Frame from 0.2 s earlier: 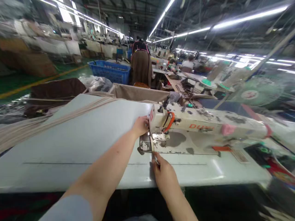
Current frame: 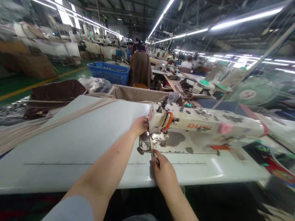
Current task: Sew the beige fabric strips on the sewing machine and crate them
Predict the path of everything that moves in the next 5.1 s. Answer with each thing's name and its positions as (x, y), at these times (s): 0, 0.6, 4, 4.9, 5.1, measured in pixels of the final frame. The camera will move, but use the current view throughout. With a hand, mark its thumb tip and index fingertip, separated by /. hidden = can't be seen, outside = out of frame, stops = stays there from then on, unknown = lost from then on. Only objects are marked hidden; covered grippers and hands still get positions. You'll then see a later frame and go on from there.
beige fabric strip: (147, 120) (129, 121) hidden hidden hidden
beige fabric strip: (152, 148) (149, 148) (150, 140) (151, 142) (151, 146)
small metal thread snips: (157, 160) (155, 161) hidden (154, 166) (154, 164)
left hand: (148, 127)/(150, 126) (138, 123)/(136, 126) outside (145, 159)/(148, 145) (149, 156)/(153, 147)
right hand: (155, 159)/(153, 150) (148, 155)/(147, 157) (151, 161)/(149, 147) (155, 164)/(153, 150) (154, 164)/(152, 153)

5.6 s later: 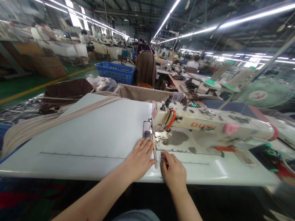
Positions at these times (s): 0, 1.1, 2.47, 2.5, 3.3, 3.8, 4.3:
beige fabric strip: (154, 138) (152, 122) (146, 112) (147, 112) (147, 117) (135, 135) (131, 144)
left hand: (156, 160)/(156, 144) (154, 147)/(155, 138) (148, 134)/(150, 135) (148, 134)/(150, 135) (154, 145)/(154, 144) (154, 150)/(155, 148) (159, 156)/(156, 147)

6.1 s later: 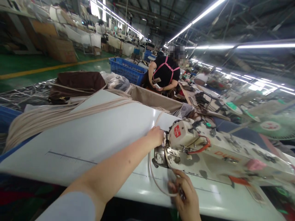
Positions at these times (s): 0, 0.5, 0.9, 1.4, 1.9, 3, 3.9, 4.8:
beige fabric strip: (153, 177) (160, 191) (145, 199) (135, 185) (135, 182) outside outside outside
small metal thread snips: (181, 192) (176, 192) (177, 197) (176, 195) (174, 191) (175, 198) stops
left hand: (163, 137)/(162, 135) (163, 136)/(166, 133) (165, 128)/(163, 127) (165, 124)/(161, 124) (165, 124)/(161, 122) (158, 156)/(158, 156) (158, 156)/(158, 156) (162, 154)/(160, 155)
right hand: (173, 183)/(174, 186) (169, 191)/(167, 176) (169, 190)/(167, 176) (169, 189)/(167, 176) (169, 188)/(167, 176) stops

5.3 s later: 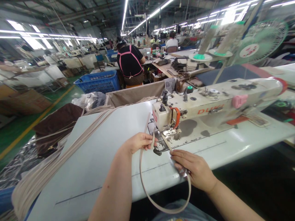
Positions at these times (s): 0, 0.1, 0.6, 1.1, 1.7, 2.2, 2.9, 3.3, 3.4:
beige fabric strip: (169, 211) (169, 211) (170, 211) (170, 211) (170, 212) (171, 209) (174, 197) (175, 203) (176, 203)
left hand: (155, 143)/(157, 141) (155, 143)/(158, 141) (156, 142)/(158, 141) (158, 144)/(153, 143) (159, 146)/(152, 144) (159, 145)/(152, 143) (140, 121)/(141, 120) (139, 125)/(136, 116) (139, 126)/(140, 119)

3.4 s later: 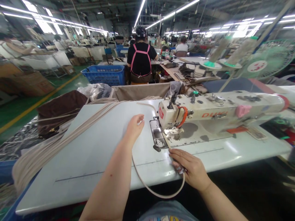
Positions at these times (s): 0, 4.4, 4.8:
beige fabric strip: (171, 196) (158, 116) (156, 113)
left hand: (143, 122)/(144, 115) (163, 144)/(167, 139) (158, 138)/(160, 133)

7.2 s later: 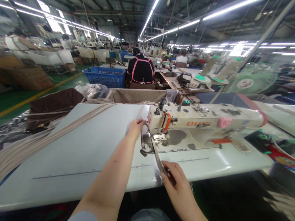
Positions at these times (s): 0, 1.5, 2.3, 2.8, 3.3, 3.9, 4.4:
beige fabric strip: (142, 110) (110, 129) outside hidden hidden hidden hidden
beige fabric strip: (161, 170) (153, 153) (155, 148) (155, 148) (154, 147) (155, 153) (158, 167)
small metal thread snips: (168, 174) (150, 154) hidden hidden hidden (157, 167) (176, 157)
left hand: (145, 121)/(145, 124) (92, 147)/(96, 149) outside unknown
right hand: (163, 172)/(161, 163) (152, 155)/(151, 148) (159, 159)/(155, 146) unknown

